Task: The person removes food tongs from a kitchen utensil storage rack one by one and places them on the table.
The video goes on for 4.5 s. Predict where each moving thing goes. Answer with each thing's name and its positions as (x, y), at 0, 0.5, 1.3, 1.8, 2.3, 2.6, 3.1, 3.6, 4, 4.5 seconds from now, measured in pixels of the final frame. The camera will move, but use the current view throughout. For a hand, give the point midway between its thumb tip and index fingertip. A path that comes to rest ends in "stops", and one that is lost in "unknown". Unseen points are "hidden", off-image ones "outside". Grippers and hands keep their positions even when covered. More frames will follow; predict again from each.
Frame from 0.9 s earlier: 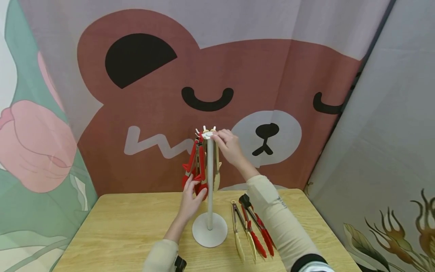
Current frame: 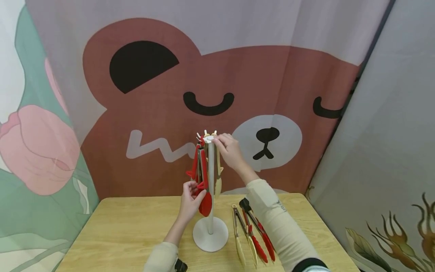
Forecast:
red silicone-tipped steel tongs: (203, 181) (201, 183) (196, 180) (194, 180) (193, 177) (193, 175) (191, 175) (189, 181) (185, 188) (182, 197)
left hand: (202, 187) (205, 187) (199, 187) (198, 185) (197, 184) (196, 183) (193, 183) (192, 189) (189, 194) (187, 201)

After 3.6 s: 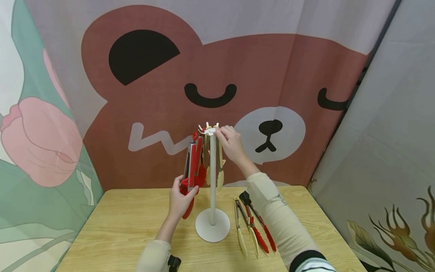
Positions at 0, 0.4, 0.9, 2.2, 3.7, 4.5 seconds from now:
red silicone-tipped steel tongs: (190, 175) (186, 181) (184, 190) (182, 203) (186, 217) (188, 220)
left hand: (194, 182) (191, 188) (189, 195) (186, 209) (188, 221) (191, 222)

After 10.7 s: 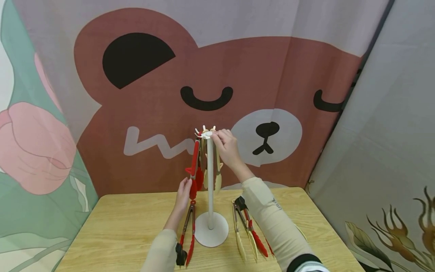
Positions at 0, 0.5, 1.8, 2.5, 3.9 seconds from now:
red silicone-tipped steel tongs: (195, 168) (195, 168) (194, 173) (190, 172) (183, 166)
left hand: (190, 179) (193, 178) (198, 186) (192, 184) (187, 179)

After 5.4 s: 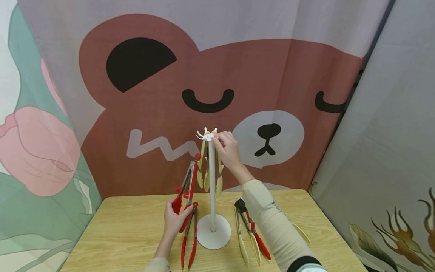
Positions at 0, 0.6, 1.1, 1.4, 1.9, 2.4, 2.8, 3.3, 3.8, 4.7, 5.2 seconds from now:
red silicone-tipped steel tongs: (188, 190) (185, 200) (183, 206) (181, 209) (178, 216) (177, 222) (177, 225) (175, 228) (176, 229) stops
left hand: (186, 203) (183, 213) (181, 218) (180, 220) (175, 226) (175, 233) (175, 236) (174, 239) (176, 239) (177, 241) (176, 233)

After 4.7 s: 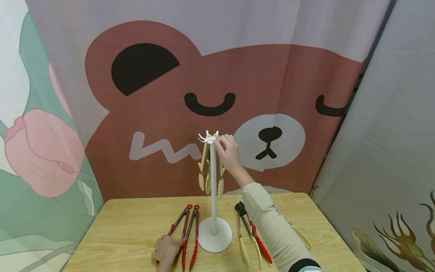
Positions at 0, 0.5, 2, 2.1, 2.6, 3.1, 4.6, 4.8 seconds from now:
left hand: (178, 243) (177, 235) (193, 206) (195, 206) (198, 208) (199, 212) (203, 216) (203, 216)

